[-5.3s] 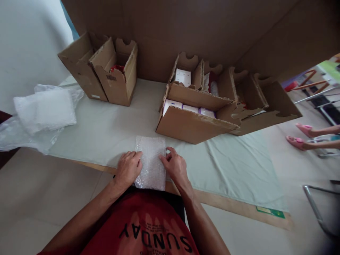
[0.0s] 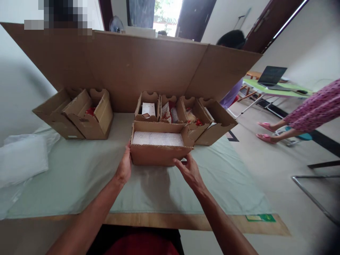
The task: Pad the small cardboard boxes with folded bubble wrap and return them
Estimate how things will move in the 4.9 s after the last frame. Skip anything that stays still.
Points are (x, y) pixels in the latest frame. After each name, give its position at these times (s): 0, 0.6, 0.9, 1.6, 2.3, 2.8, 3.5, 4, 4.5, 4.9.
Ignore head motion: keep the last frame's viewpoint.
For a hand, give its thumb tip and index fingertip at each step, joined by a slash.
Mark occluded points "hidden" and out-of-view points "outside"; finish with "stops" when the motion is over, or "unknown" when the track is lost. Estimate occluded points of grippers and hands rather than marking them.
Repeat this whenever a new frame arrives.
bubble wrap sheet: (158, 139) (152, 165) (157, 167) (163, 153) (116, 158) (107, 150) (124, 114) (127, 106) stops
small cardboard box with white and purple cartons: (159, 147) (154, 171) (159, 172) (166, 164) (116, 167) (107, 153) (121, 120) (121, 113) stops
small cardboard box with red packet: (90, 115) (90, 115) (90, 115) (90, 115) (90, 115) (90, 115) (90, 115) (90, 115) (87, 118) (67, 157)
left hand: (126, 143)/(135, 137) (112, 180)/(121, 162) (114, 181)/(121, 162) (107, 155)/(122, 140) (75, 185)/(92, 167) (111, 182)/(85, 170) (124, 138)/(107, 129) (110, 134)/(98, 120) (86, 124)/(86, 128) (27, 202)/outside
right hand: (173, 157)/(176, 153) (177, 185)/(180, 182) (179, 186)/(183, 182) (185, 173)/(185, 171) (143, 162)/(145, 156) (128, 149)/(131, 133) (134, 157)/(131, 153) (133, 162)/(130, 160) (132, 161)/(130, 161) (124, 157)/(126, 146)

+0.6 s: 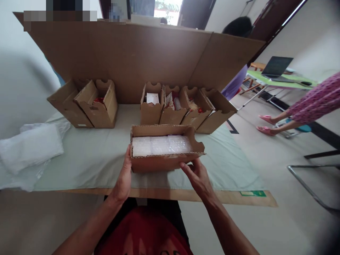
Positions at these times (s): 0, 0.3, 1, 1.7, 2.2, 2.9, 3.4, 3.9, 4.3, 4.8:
bubble wrap sheet: (161, 145) (165, 147) (172, 133) (130, 138) (120, 133) (131, 103) (133, 96) stops
small cardboard box with white and purple cartons: (162, 151) (167, 151) (175, 140) (130, 145) (120, 135) (130, 109) (130, 101) stops
small cardboard box with red packet: (99, 104) (99, 104) (99, 104) (99, 104) (99, 104) (99, 104) (99, 104) (99, 107) (86, 139) (109, 137)
left hand: (127, 157)/(132, 145) (129, 157)/(132, 144) (126, 131)/(136, 122) (98, 159)/(108, 147) (124, 162)/(100, 152) (132, 127)/(116, 118) (119, 122)/(108, 109) (99, 112)/(99, 115) (58, 172)/(17, 164) (106, 158)/(102, 151)
right hand: (183, 162)/(185, 161) (184, 163)/(187, 162) (190, 149)/(190, 150) (152, 144)/(153, 140) (139, 133)/(139, 120) (142, 142)/(139, 140) (141, 148)/(138, 146) (140, 147)/(137, 147) (133, 143)/(134, 133) (132, 146)/(138, 134)

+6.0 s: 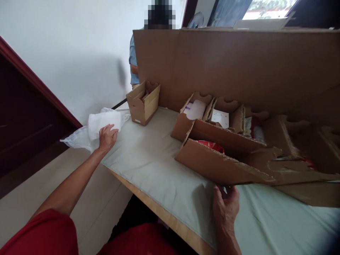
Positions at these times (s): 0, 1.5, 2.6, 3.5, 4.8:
bubble wrap sheet: (104, 124) (168, 180) (179, 203) (193, 203) (194, 202)
left hand: (117, 131)/(119, 131) (153, 180)/(152, 166) (155, 189)/(157, 179) (170, 224)/(178, 215) (172, 192)/(175, 177)
right hand: (214, 185)/(224, 179) (193, 198)/(187, 201) (204, 206)/(201, 207) outside/(202, 236) (218, 230)/(221, 217)

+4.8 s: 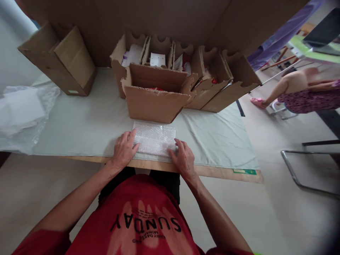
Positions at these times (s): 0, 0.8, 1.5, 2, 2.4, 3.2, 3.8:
bubble wrap sheet: (154, 140) (153, 143) (151, 139) (154, 149) (155, 142) (156, 130) (161, 138)
left hand: (136, 142)/(135, 130) (136, 143)/(137, 143) (133, 137)/(132, 133) (132, 145)/(131, 147) (131, 139)/(133, 134) (152, 139)/(151, 143) (161, 144)/(158, 139)
right hand: (172, 148)/(173, 140) (171, 148)/(169, 148) (168, 137)/(167, 135) (177, 148)/(177, 146) (179, 137)/(178, 137) (168, 134)/(170, 121) (160, 145)/(159, 142)

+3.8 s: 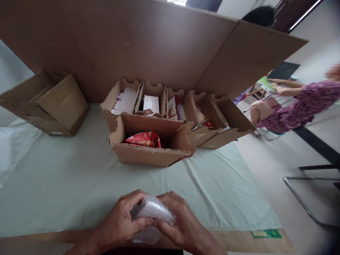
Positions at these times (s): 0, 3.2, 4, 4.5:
small cardboard box with red packet: (150, 143) (152, 144) (41, 176) (62, 145)
bubble wrap sheet: (153, 214) (163, 140) (61, 148) (74, 126)
left hand: (154, 216)/(150, 205) (126, 161)/(119, 143) (71, 217)/(49, 203) (87, 170)/(43, 164)
right hand: (152, 222)/(152, 209) (196, 162)/(192, 163) (93, 156)/(95, 133) (129, 169)/(125, 159)

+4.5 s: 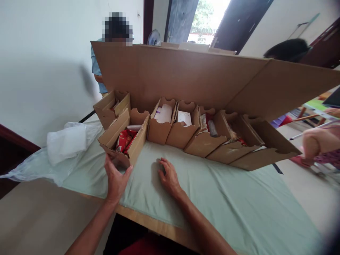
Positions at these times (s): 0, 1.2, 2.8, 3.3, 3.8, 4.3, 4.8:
small cardboard box with red packet: (125, 139) (140, 118) stops
bubble wrap sheet: (134, 127) (147, 109) stops
small cardboard box with snack packets: (112, 107) (112, 107) (116, 142) (129, 158) (181, 156) stops
bubble wrap sheet: hidden hidden hidden hidden hidden (65, 140) (73, 137)
left hand: (132, 162)/(109, 150) (142, 134)/(130, 126) (141, 159)/(146, 151) (93, 144)/(102, 142) (153, 159)/(153, 149) (78, 146)/(77, 141) (65, 138)/(65, 137)
right hand: (160, 171)/(157, 162) (164, 146)/(160, 136) (175, 190)/(170, 189) (142, 203)/(158, 175) (186, 171)/(190, 166) (183, 176)/(187, 172) (184, 176)/(187, 173)

